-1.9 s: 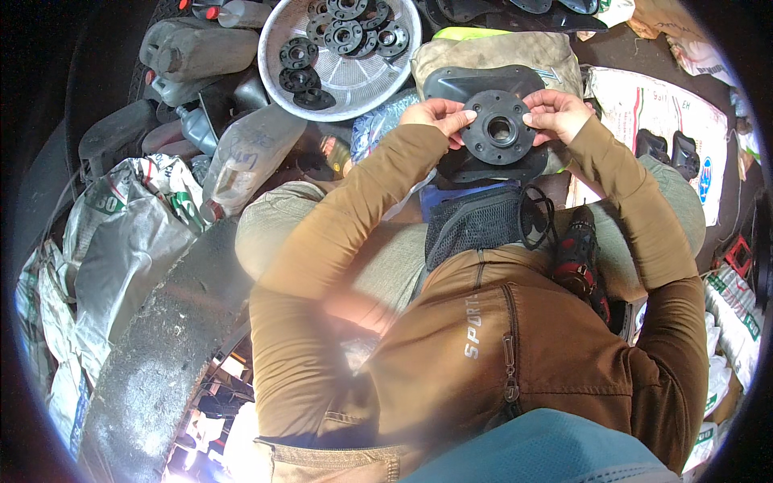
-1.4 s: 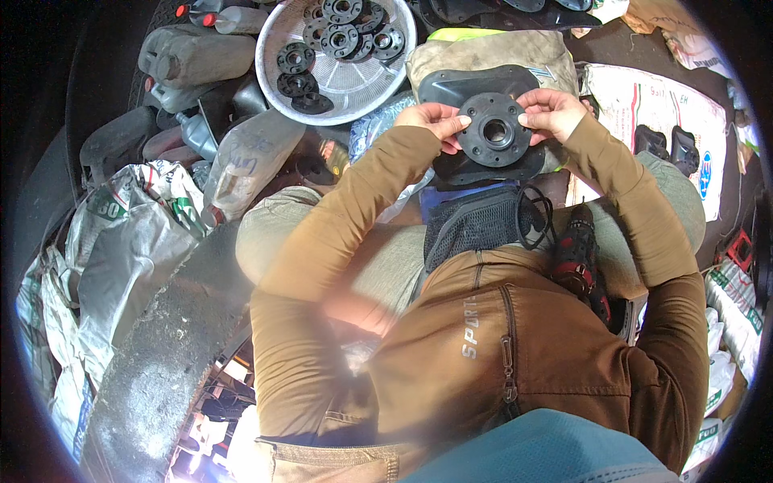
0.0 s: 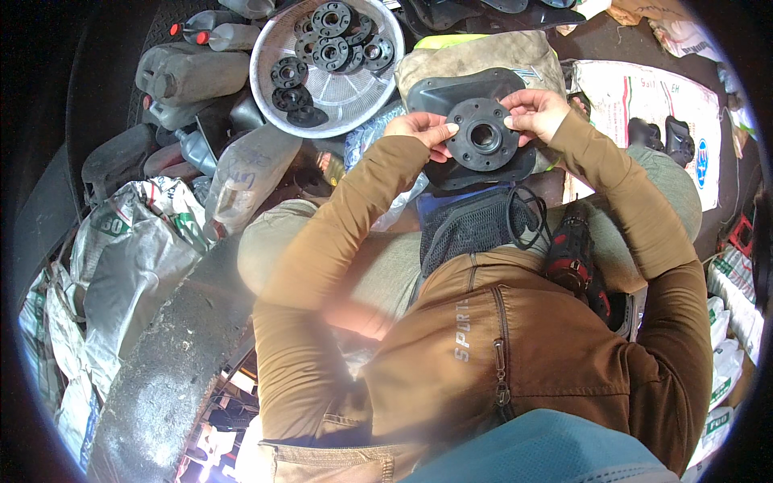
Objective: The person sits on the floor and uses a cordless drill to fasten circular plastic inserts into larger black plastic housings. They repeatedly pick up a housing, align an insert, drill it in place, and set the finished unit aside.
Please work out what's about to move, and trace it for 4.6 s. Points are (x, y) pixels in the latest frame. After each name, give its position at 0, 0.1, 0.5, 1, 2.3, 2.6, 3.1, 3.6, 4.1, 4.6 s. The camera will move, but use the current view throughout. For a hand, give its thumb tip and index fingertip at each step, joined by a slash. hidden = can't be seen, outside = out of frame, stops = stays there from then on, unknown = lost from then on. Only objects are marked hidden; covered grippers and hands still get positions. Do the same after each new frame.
black plastic horn housing: (467, 121) (467, 121) (467, 121) (467, 121) (467, 121) (467, 121) (467, 121) (467, 121) (491, 128) (486, 126)
blue and red cordless drill: (571, 256) (571, 256) (571, 256) (576, 272) (662, 273) (665, 267) (632, 150) (603, 112) (587, 111) (582, 103)
small silver screw: hidden hidden hidden hidden (520, 173) (523, 172) (517, 91) hidden hidden hidden
left hand: (457, 126)/(452, 127) (456, 127)/(451, 127) (429, 76)/(413, 59) (517, 62)/(518, 58) (508, 182)/(507, 169) (509, 178)/(508, 166) (478, 110)/(513, 101) (474, 95)/(512, 93) (503, 156)/(483, 79) (498, 158)/(486, 88)
right hand: (505, 120)/(498, 108) (504, 121)/(497, 109) (607, 58)/(600, 36) (585, 319)/(601, 284) (623, 331)/(622, 292) (627, 328)/(628, 292) (631, 230)/(630, 207) (618, 193)/(613, 170) (611, 177)/(600, 161) (617, 162)/(591, 134)

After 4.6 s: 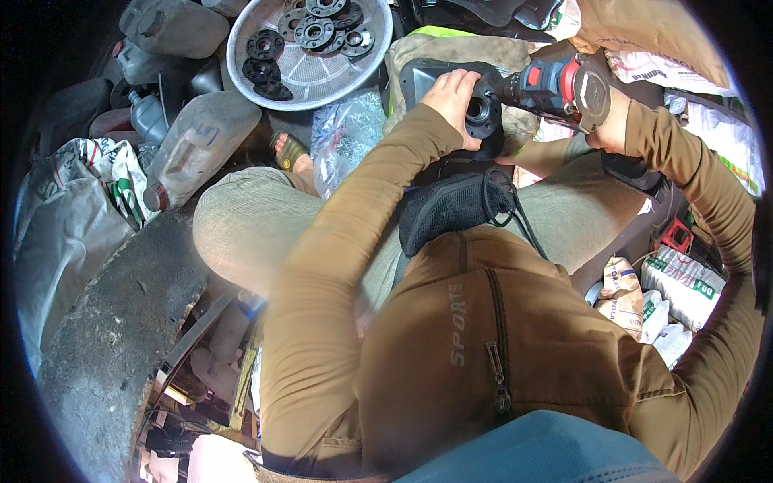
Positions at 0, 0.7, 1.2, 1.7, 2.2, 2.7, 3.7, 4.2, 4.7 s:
blue and red cordless drill: (563, 94) (634, 149) (615, 206) (616, 200) (642, 189) (639, 181) (539, 84) (534, 77) (526, 79)
small silver screw: hidden hidden hidden (512, 58) (499, 103) (494, 103) hidden hidden hidden
left hand: (476, 138)/(477, 75) (483, 133)/(468, 66) (500, 63)/(485, 55) (509, 58)/(514, 52) (485, 113)/(490, 103) (479, 114)/(483, 103) (424, 101)/(459, 86) (466, 136)/(455, 74) (471, 133)/(460, 80)
right hand: (590, 138)/(569, 118) (631, 200)/(618, 164) (614, 245)/(605, 222) (606, 237)/(607, 211) (619, 252)/(619, 219) (619, 249)/(620, 230) (569, 144)/(542, 106) (569, 122)/(538, 92) (557, 113)/(537, 101)

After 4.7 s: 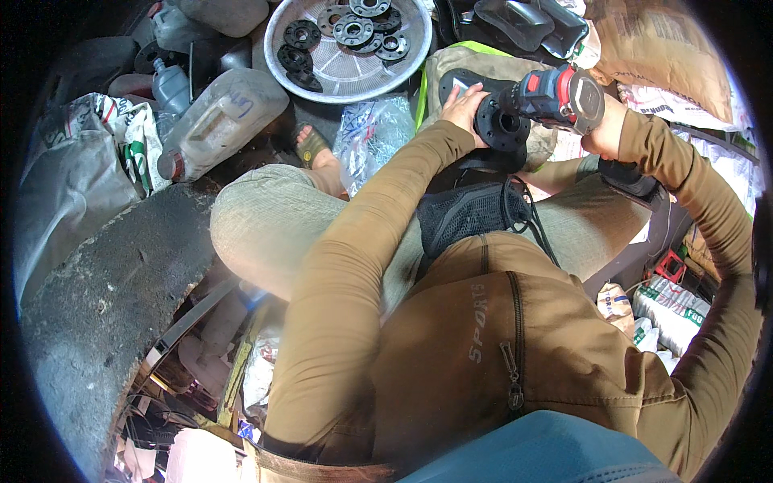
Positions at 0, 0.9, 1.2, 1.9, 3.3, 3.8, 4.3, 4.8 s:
blue and red cordless drill: (559, 100) (624, 211) (618, 206) (646, 210) (640, 180) (580, 142) (563, 137) (548, 136)
small silver screw: hidden hidden hidden (535, 92) (533, 129) hidden hidden hidden
left hand: (497, 146)/(492, 95) (485, 62)/(483, 49) (510, 80)/(510, 76) (532, 97)/(528, 90) (519, 132)/(522, 124) (458, 133)/(492, 125) (471, 133)/(468, 84) (492, 138)/(483, 88)
right hand: (584, 133)/(566, 121) (624, 250)/(614, 226) (619, 244)/(612, 217) (634, 251)/(633, 222) (635, 243)/(630, 216) (600, 197)/(581, 166) (579, 177)/(565, 159) (573, 164)/(555, 148)

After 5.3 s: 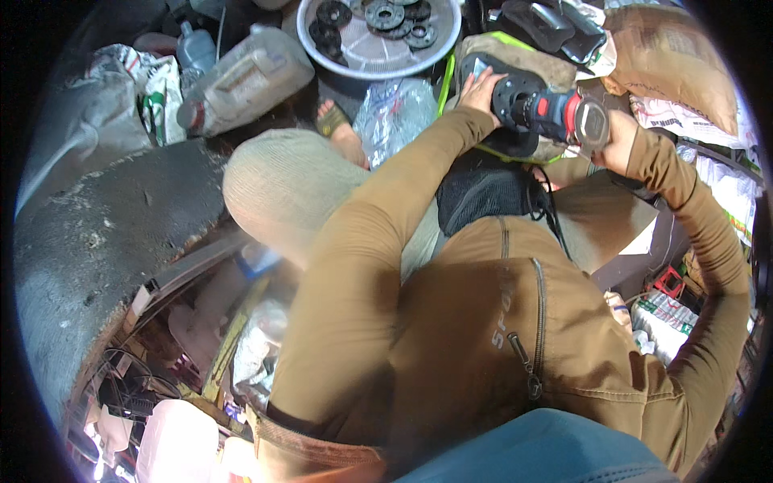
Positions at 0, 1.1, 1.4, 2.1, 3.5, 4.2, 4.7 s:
round black plastic insert: (513, 101) hidden hidden (541, 101) (541, 101) (541, 101) (525, 95)
black plastic horn housing: (504, 104) hidden hidden (527, 110) (527, 110) (519, 109) (512, 103)
blue and red cordless drill: (565, 118) (616, 212) (614, 206) (642, 202) (646, 168) (606, 126) (609, 125)
left hand: (511, 121)/(505, 75) (530, 70)/(526, 60) (554, 62)/(558, 59) (540, 98)/(541, 93) (551, 118)/(556, 111) (507, 113)/(541, 105) (515, 121)/(514, 69)
right hand: (600, 158)/(582, 138) (611, 241)/(607, 227) (607, 237)/(603, 227) (631, 246)/(632, 227) (640, 200)/(639, 167) (613, 165)/(607, 144) (614, 160)/(600, 139)

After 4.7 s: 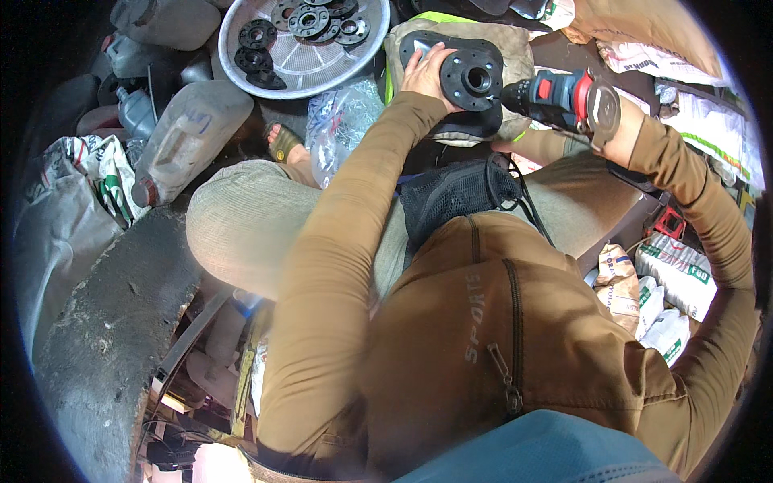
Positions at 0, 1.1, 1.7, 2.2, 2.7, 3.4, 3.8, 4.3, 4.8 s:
round black plastic insert: (471, 78) (465, 68) (615, 160) hidden hidden hidden hidden hidden hidden
black plastic horn housing: (459, 89) (450, 83) (606, 114) (609, 150) hidden hidden (604, 135) stops
blue and red cordless drill: (570, 103) (605, 190) (542, 207) stops
black plastic horn housing: hidden hidden outside outside outside outside (452, 90) (449, 94) (461, 84)
left hand: (468, 107)/(455, 51) (461, 93)/(445, 45) (589, 164)/(627, 110) (361, 104)/(361, 58) (392, 89)/(386, 48) (382, 84)/(371, 42) (447, 80)/(393, 71) (458, 98)/(403, 76) (458, 84)/(397, 66)
right hand: (583, 138)/(562, 117) (604, 233)/(598, 188) (634, 156)/(634, 135) (607, 174)/(601, 171) (544, 19)/(536, 17) outside (486, 84)/(480, 81) (492, 87)/(500, 81) (503, 57)/(506, 51)

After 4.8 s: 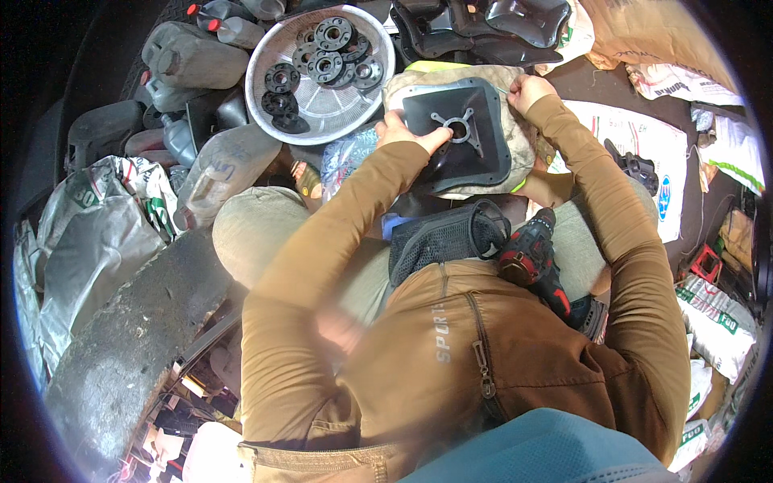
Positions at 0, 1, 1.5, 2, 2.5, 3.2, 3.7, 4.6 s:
round black plastic insert: hidden hidden hidden hidden (457, 151) (460, 134) stops
left hand: (448, 135)/(396, 116) (325, 90)/(318, 70) (310, 62)/(305, 55) (421, 150)/(422, 131) (428, 149)/(424, 133) (434, 124)/(431, 116) stops
right hand: (509, 96)/(514, 88) (499, 131)/(508, 120) (500, 125)/(507, 107) (472, 164)/(461, 130) (484, 145)/(473, 136) (480, 123)/(477, 118) (477, 122)/(473, 113) (476, 122)/(472, 113)

